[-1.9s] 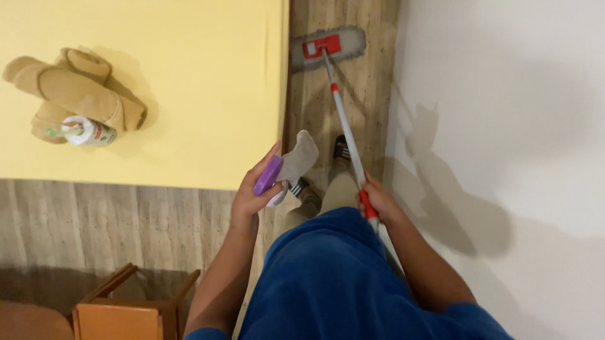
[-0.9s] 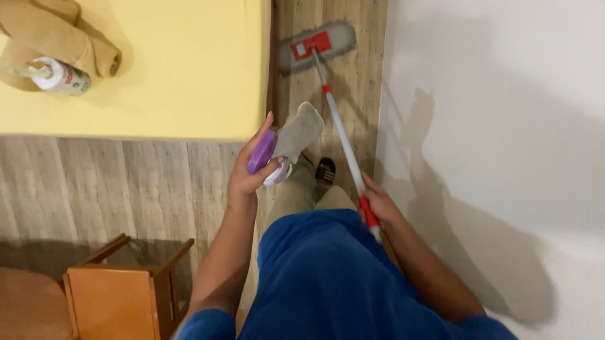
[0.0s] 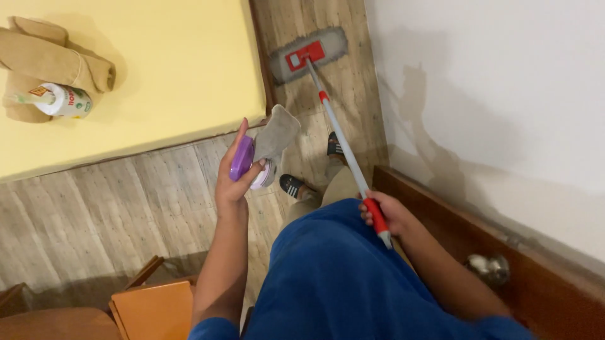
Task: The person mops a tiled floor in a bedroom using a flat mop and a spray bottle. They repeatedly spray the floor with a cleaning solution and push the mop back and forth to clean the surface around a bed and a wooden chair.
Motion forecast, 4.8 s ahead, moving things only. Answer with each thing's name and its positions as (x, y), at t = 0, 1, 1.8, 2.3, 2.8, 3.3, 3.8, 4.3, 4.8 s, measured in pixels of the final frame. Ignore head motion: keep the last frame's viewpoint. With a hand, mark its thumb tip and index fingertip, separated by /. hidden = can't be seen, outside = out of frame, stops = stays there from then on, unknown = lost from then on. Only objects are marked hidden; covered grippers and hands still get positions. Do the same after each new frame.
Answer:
flat mop with grey and red handle: (329, 110) outside (335, 88) (331, 41) (331, 170) (323, 146) (350, 233) (317, 183) (292, 234)
spray bottle with purple trigger head: (251, 164) (208, 142) (226, 164) (227, 203) (239, 231) (230, 286) (276, 300) (194, 306) (174, 281)
grey cleaning cloth: (277, 134) (234, 111) (257, 144) (252, 170) (269, 207) (256, 263) (307, 283) (229, 294) (209, 277)
left hand: (264, 162)/(245, 122) (221, 141)/(200, 100) (241, 167)/(233, 123) (240, 203)/(220, 167) (253, 230)/(241, 196) (242, 283)/(233, 254) (287, 297)/(285, 267) (210, 306)/(210, 277) (187, 283)/(195, 258)
right hand: (366, 190)/(361, 202) (332, 64)/(331, 61) (349, 167)/(345, 172) (342, 98)/(345, 91) (360, 263)/(361, 250) (331, 204)/(336, 193) (360, 322)/(361, 310) (312, 242)/(315, 233) (268, 304)/(272, 292)

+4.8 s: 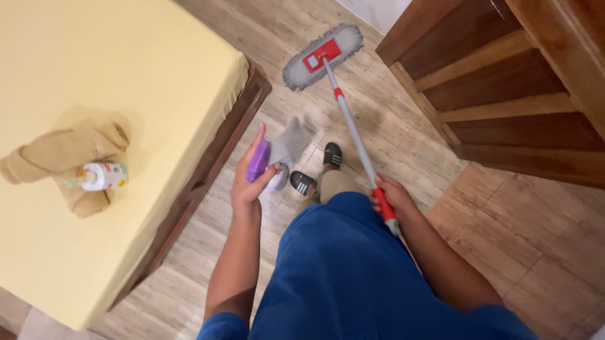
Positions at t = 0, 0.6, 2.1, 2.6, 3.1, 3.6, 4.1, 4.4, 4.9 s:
flat mop with grey and red handle: (343, 104) (320, 72) (300, 38) (297, 18) (255, 11) (226, 23) (225, 42) (247, 71) (274, 87)
spray bottle with purple trigger head: (265, 167) (237, 153) (293, 74) (282, 56) (246, 52) (224, 71) (223, 86) (250, 106) (278, 125)
grey cleaning cloth: (290, 143) (268, 134) (330, 74) (317, 54) (277, 50) (252, 72) (251, 96) (270, 125) (295, 145)
wooden panel door with silver knob: (506, 90) (506, 90) (516, 78) (479, 77) (443, 76) (398, 75) (405, 189) (400, 238) (417, 258)
left hand: (278, 165)/(263, 130) (249, 155)/(247, 113) (300, 92)/(328, 49) (291, 75)/(322, 34) (252, 71)/(285, 41) (229, 88)/(260, 63) (228, 101)/(260, 81) (248, 119)/(286, 106) (275, 141)/(311, 129)
right hand: (376, 178)/(372, 172) (332, 139)/(335, 134) outside unknown

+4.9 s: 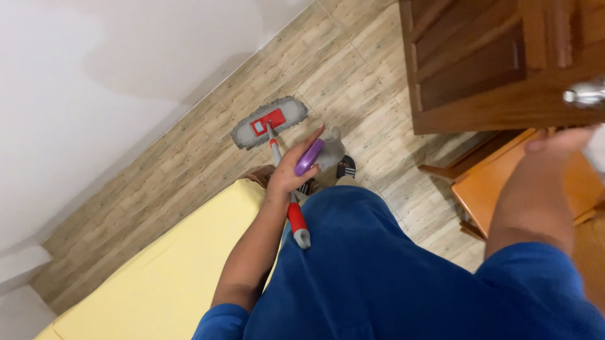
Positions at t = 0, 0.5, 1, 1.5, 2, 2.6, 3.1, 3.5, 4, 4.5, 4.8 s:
flat mop with grey and red handle: (275, 151) (284, 144) (292, 169) (271, 153) (276, 145) (277, 143) (277, 148) (270, 139) (295, 155) (300, 157) (293, 142)
spray bottle with purple trigger head: (308, 159) (315, 149) (281, 125) (265, 98) (256, 98) (255, 97) (253, 103) (288, 154) (320, 172) (317, 193) (295, 231)
grey cleaning cloth: (331, 149) (338, 136) (308, 154) (294, 158) (302, 159) (309, 160) (309, 163) (314, 156) (334, 172) (341, 183) (310, 214)
left hand: (321, 166)/(321, 131) (332, 153)/(326, 116) (299, 120)/(283, 84) (279, 90)/(266, 58) (268, 86)/(252, 52) (267, 87)/(252, 55) (273, 99)/(263, 64) (300, 161)/(304, 130) (341, 173)/(327, 139) (327, 193)/(309, 163) (304, 224)/(281, 197)
right hand: (596, 119)/(586, 103) (407, 133)/(403, 119) (302, 159)/(311, 159) (278, 172)/(299, 170) (293, 181)/(302, 176) (299, 181)/(309, 178) (299, 185)/(308, 182) (300, 182)/(310, 173) (335, 196)/(328, 181) (368, 214)/(367, 215) (348, 186)/(352, 191)

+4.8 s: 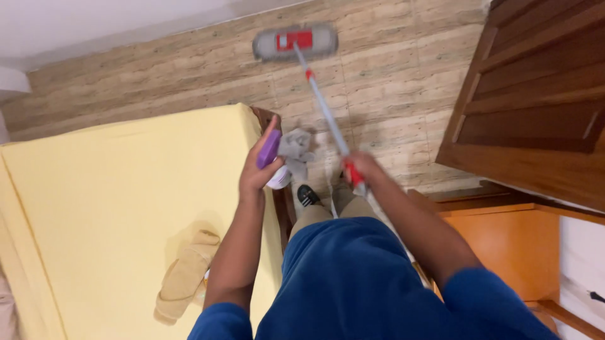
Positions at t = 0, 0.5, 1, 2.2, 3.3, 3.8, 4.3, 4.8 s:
flat mop with grey and red handle: (315, 88) (332, 105) (352, 96) (395, 67) (430, 102) (467, 45) (451, 109) (479, 35)
spray bottle with purple trigger head: (272, 161) (255, 183) (266, 196) (280, 177) (304, 164) (298, 147) (298, 135) (305, 134)
grey cleaning cloth: (296, 152) (279, 179) (292, 191) (306, 169) (330, 162) (325, 139) (326, 133) (330, 127)
left hand: (285, 159)/(277, 120) (265, 183)/(260, 147) (278, 196)/(272, 158) (293, 179)/(285, 141) (315, 167)/(316, 123) (308, 144)/(296, 101) (309, 138)/(307, 91) (314, 139)/(305, 94)
right hand: (342, 159)/(343, 166) (353, 179)/(358, 168) (372, 165)/(372, 158) (399, 136)/(406, 125) (425, 178)/(428, 171) (451, 112)/(442, 111) (444, 193)/(441, 187) (476, 106)/(473, 102)

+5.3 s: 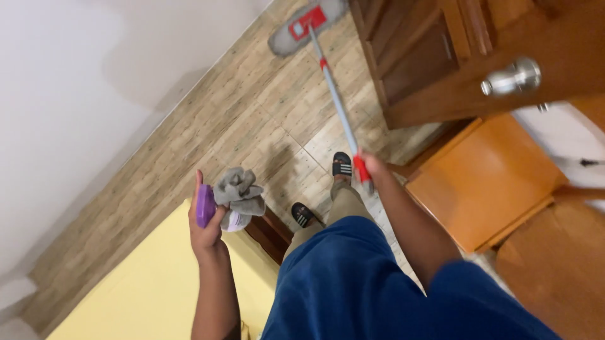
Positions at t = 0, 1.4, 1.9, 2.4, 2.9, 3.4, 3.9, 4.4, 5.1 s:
flat mop with grey and red handle: (330, 80) (365, 175) (343, 182) (332, 221) (319, 213) (338, 257) (382, 271) outside (388, 321)
spray bottle with purple trigger head: (216, 211) (335, 314) outside outside outside outside outside outside (420, 311)
grey cleaning cloth: (239, 192) (352, 296) outside outside outside outside outside outside (444, 307)
left hand: (229, 209)/(198, 178) (347, 307)/(322, 284) outside outside outside outside outside outside (431, 315)/(427, 280)
right hand: (359, 151)/(354, 162) (440, 255)/(431, 237) (409, 255)/(402, 238) (399, 289)/(390, 272) (387, 275)/(381, 258) (410, 330)/(402, 311) outside outside outside

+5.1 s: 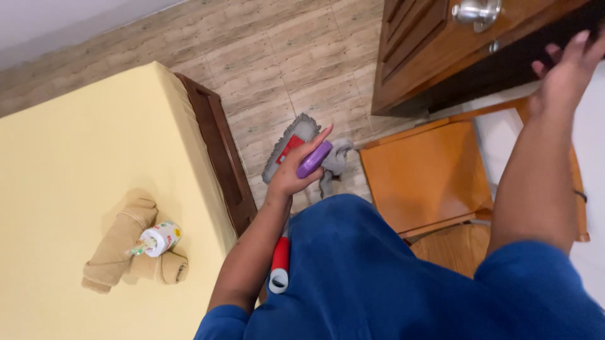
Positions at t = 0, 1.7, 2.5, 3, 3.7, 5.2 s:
flat mop with grey and red handle: (286, 212) (282, 197) (281, 181) (298, 169) (306, 161) (307, 177)
spray bottle with purple trigger head: (313, 161) (260, 131) (302, 119) (306, 100) (316, 89) (231, 192)
grey cleaning cloth: (335, 163) (280, 112) (322, 158) (306, 185) (312, 173) (256, 196)
wooden panel door with silver knob: (444, 47) outside (282, 1) (282, 1) (282, 1) hidden
left hand: (321, 171)/(330, 129) (276, 135)/(258, 99) (320, 118)/(315, 79) (323, 97)/(316, 60) (333, 90)/(328, 54) (247, 193)/(245, 160)
right hand: (587, 35)/(600, 20) outside (330, 165)/(327, 149) (313, 184)/(301, 178) (318, 170)/(308, 169) (311, 204)/(324, 192)

